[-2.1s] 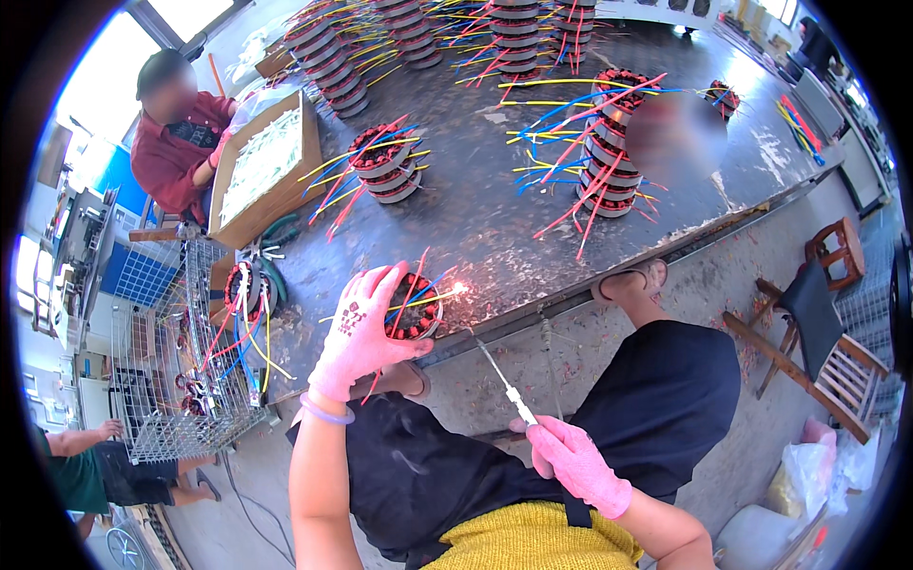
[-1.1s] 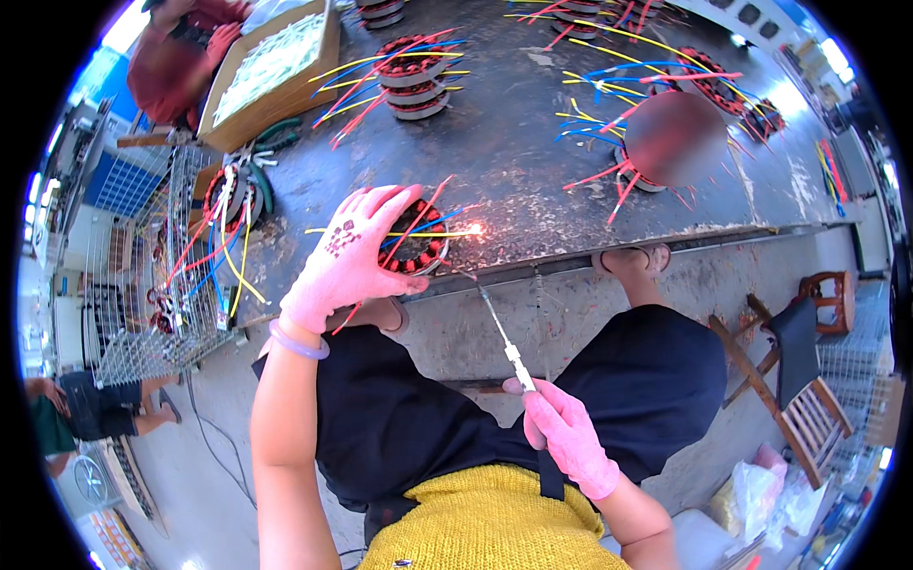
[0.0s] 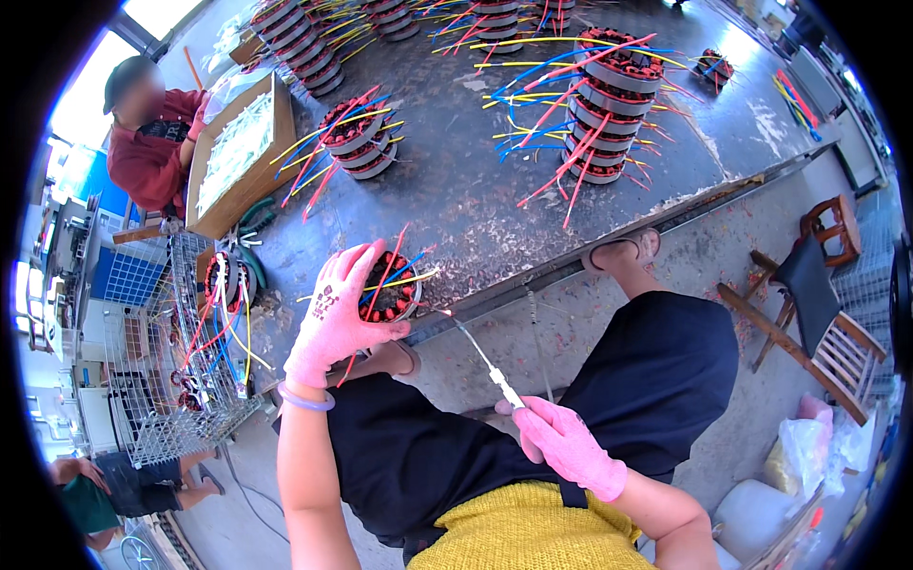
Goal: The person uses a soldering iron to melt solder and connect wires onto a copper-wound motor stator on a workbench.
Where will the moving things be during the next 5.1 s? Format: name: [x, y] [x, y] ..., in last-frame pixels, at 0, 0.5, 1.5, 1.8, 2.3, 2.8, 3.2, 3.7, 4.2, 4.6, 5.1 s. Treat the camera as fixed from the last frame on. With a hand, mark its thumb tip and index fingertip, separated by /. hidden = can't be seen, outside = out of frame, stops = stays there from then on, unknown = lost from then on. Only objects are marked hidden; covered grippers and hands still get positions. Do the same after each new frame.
left hand: [401, 328]/[381, 244] [398, 329]/[379, 243] [399, 331]/[382, 244] [394, 337]/[391, 253] [396, 337]/[397, 256] [394, 339]/[385, 250] [394, 338]/[386, 248] unknown

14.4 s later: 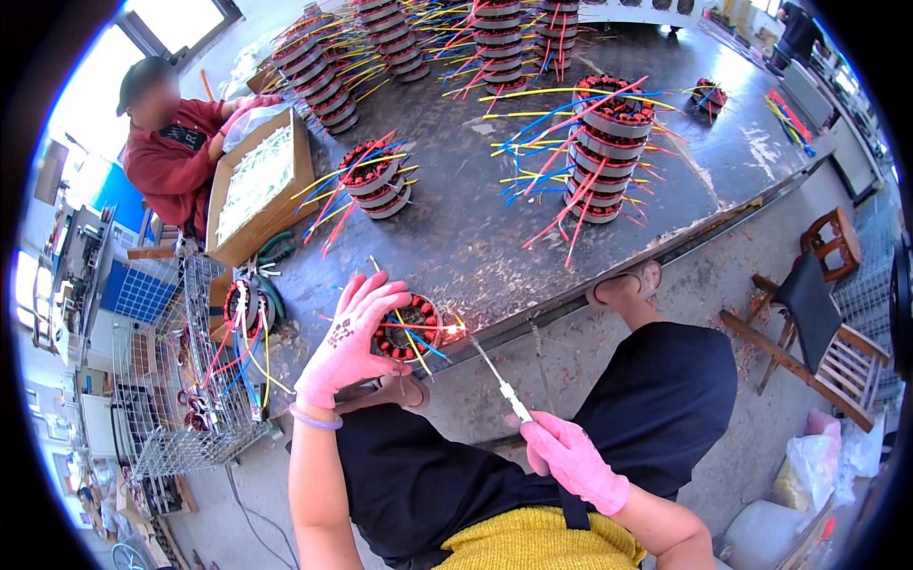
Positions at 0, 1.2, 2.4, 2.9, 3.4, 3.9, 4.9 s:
soldering torch with white handle: [512, 398] [513, 396] [543, 392] [642, 371] [661, 370] stops
wound motor stator with colored leads: [405, 328] [406, 327] [405, 330] [438, 378] [479, 382] [464, 370] [462, 366]
left hand: [403, 371]/[410, 299] [404, 371]/[409, 297] [414, 373]/[408, 303] [453, 481]/[442, 320] [476, 486]/[481, 333] [482, 441]/[468, 320] [469, 405]/[452, 332]
right hand: [527, 426]/[506, 423] [527, 425]/[507, 423] [557, 427]/[535, 419] [652, 402]/[642, 433] [669, 401]/[645, 416] [670, 398]/[635, 395] [671, 398]/[638, 393]

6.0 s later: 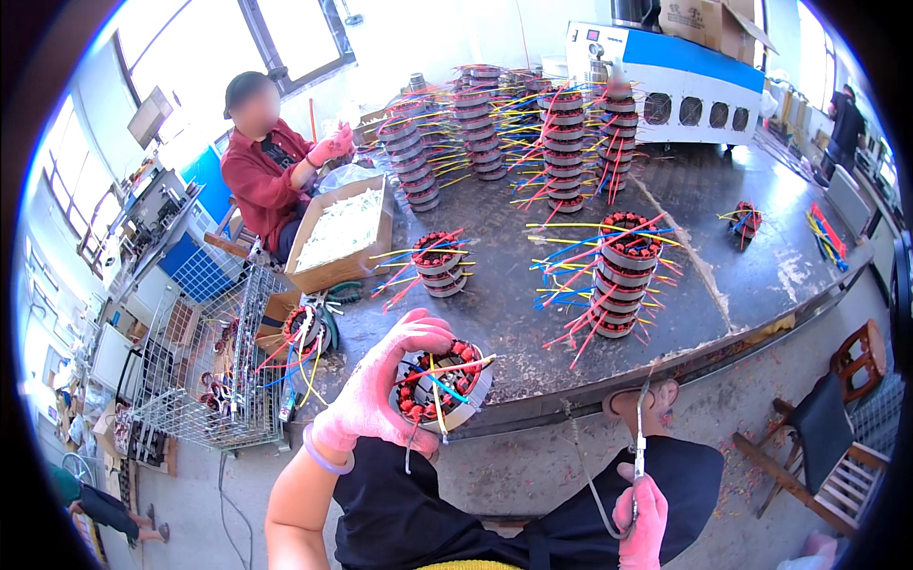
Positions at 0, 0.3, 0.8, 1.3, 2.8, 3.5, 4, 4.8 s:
soldering torch with white handle: [641, 453] [641, 455] [642, 457] [644, 460] [649, 459] [666, 441] [659, 440] [664, 458]
wound motor stator with colored leads: [441, 385] [442, 389] [449, 393] [448, 391] [424, 299] [428, 243] stops
left hand: [432, 456]/[447, 346] [435, 463]/[450, 352] [448, 421]/[432, 379] [453, 422]/[424, 385] [432, 350]/[414, 273] [435, 269]/[418, 224] [428, 268]/[420, 222] [629, 272]/[623, 199]
right hand: [643, 478]/[620, 471] [645, 479]/[621, 473] [645, 481]/[621, 474] [645, 484]/[622, 475] [652, 481]/[629, 475] [663, 465]/[647, 456] [658, 465]/[640, 455] [662, 484]/[639, 491]

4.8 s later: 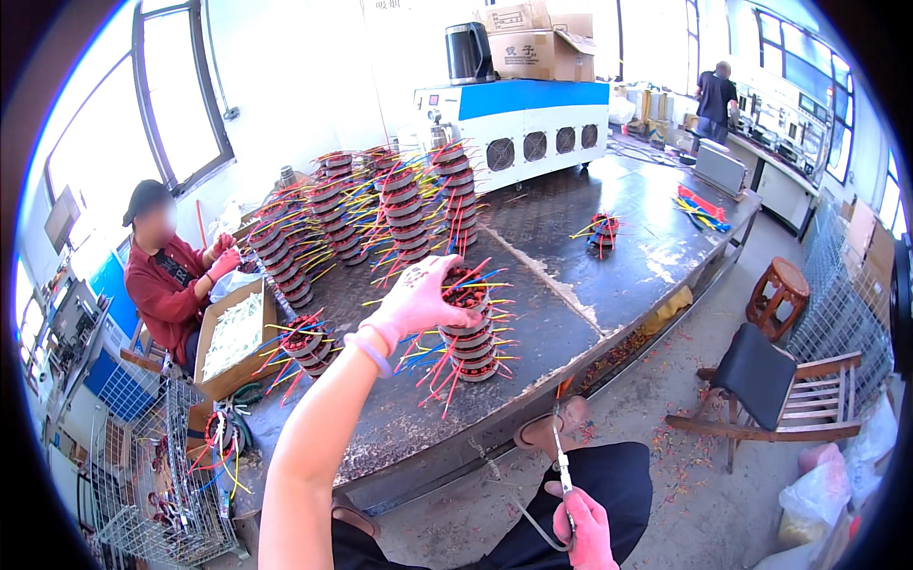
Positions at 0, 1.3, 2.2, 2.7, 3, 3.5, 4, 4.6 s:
soldering torch with white handle: [565, 469] [442, 514] [427, 523] stops
wound motor stator with colored leads: [462, 289] [340, 448] stops
left hand: [474, 321]/[458, 258] [380, 467]/[345, 415] [348, 478]/[341, 420] stops
right hand: [571, 492]/[553, 504] [451, 534]/[442, 534] [437, 541]/[428, 542] [434, 543]/[425, 544] stops

